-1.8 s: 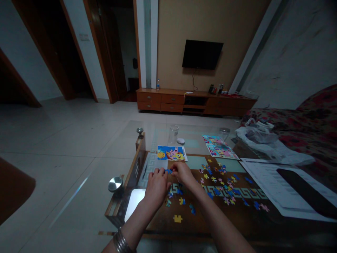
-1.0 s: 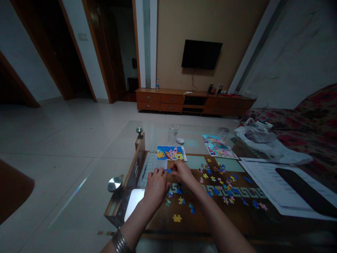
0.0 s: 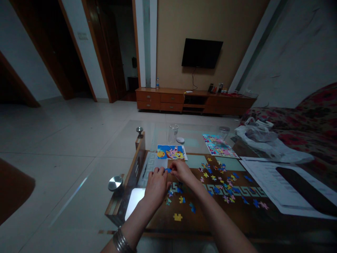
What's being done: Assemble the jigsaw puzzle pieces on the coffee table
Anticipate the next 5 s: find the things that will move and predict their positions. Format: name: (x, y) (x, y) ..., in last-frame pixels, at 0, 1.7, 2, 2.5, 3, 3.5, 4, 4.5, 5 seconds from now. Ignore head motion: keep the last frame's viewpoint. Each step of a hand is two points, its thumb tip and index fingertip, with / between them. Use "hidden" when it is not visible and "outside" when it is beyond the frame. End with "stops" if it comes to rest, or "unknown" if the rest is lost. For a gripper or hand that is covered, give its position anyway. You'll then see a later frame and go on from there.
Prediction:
left hand: (168, 181)/(168, 174) (150, 164)/(152, 163) (150, 163)/(152, 163) (158, 167)/(160, 167) (164, 178)/(170, 175) (162, 176)/(167, 174) (162, 180)/(170, 176) stops
right hand: (174, 172)/(170, 171) (182, 168)/(176, 165) (181, 168)/(176, 165) (178, 169)/(174, 166) (171, 173)/(170, 165) (177, 169)/(172, 166) stops

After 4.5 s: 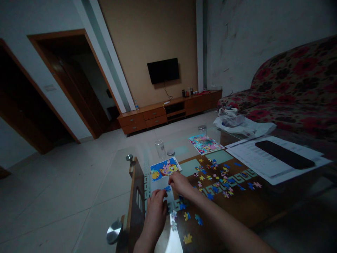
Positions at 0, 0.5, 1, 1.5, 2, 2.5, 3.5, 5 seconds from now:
right hand: (173, 184)/(169, 185) (173, 187)/(168, 185) (171, 190)/(167, 187) (171, 189)/(166, 187) (172, 187)/(166, 185) (171, 185)/(166, 183) (170, 190)/(166, 185) (173, 190)/(168, 187)

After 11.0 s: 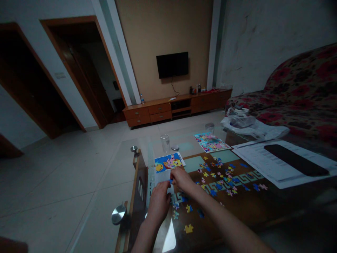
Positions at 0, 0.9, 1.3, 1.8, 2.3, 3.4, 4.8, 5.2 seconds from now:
left hand: (166, 197)/(171, 187) (165, 197)/(172, 187) (165, 197)/(174, 187) (165, 195)/(173, 187) (165, 192)/(172, 186) (150, 195)/(152, 195) (152, 202)/(157, 200) (153, 202)/(157, 200)
right hand: (174, 182)/(171, 181) (175, 181)/(171, 179) (175, 182)/(170, 179) (184, 174)/(179, 172) (200, 185)/(196, 186) (220, 169)/(216, 169) (201, 174)/(196, 176) (198, 175)/(194, 177)

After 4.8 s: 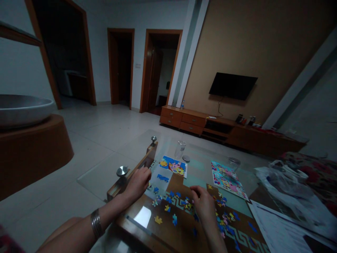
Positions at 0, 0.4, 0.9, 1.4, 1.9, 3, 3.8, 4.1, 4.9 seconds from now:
small blue puzzle piece: hidden hidden hidden (150, 185) (155, 179) (163, 177) (165, 180) (165, 180) hidden
left hand: (146, 180)/(149, 181) (146, 181)/(149, 182) (146, 181)/(150, 182) (146, 182)/(150, 183) (150, 183)/(156, 182) (159, 183)/(166, 181) (158, 184)/(164, 181) stops
right hand: (194, 191)/(189, 190) (192, 190)/(187, 190) (191, 191)/(187, 190) (191, 191)/(186, 190) (188, 190)/(183, 190) (169, 183)/(168, 178) (169, 183)/(168, 179) (169, 182)/(168, 179) (181, 181)/(179, 177)

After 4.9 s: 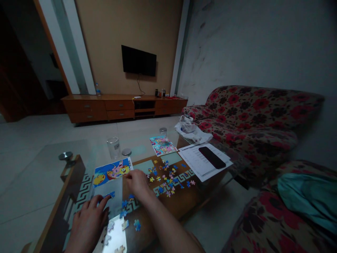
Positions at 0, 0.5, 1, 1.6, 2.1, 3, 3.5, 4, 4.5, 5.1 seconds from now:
blue puzzle piece: hidden hidden hidden (165, 164) (117, 188) (116, 191) (112, 193) stops
left hand: (101, 207)/(109, 197) (100, 206)/(107, 198) (100, 205)/(107, 199) (100, 207)/(107, 201) (99, 210)/(108, 199) (99, 212)/(108, 199) (99, 211)/(108, 200) (100, 211)/(109, 200) (99, 212)/(108, 200) (107, 210)/(114, 198)
right hand: (128, 180)/(125, 177) (185, 164)/(181, 163) (176, 167)/(176, 167) (167, 165)/(166, 165) (121, 186)/(117, 186) (119, 191)/(116, 189) (132, 188)/(129, 187) (165, 190)/(161, 187) (164, 190)/(157, 189) (161, 192)/(154, 191)

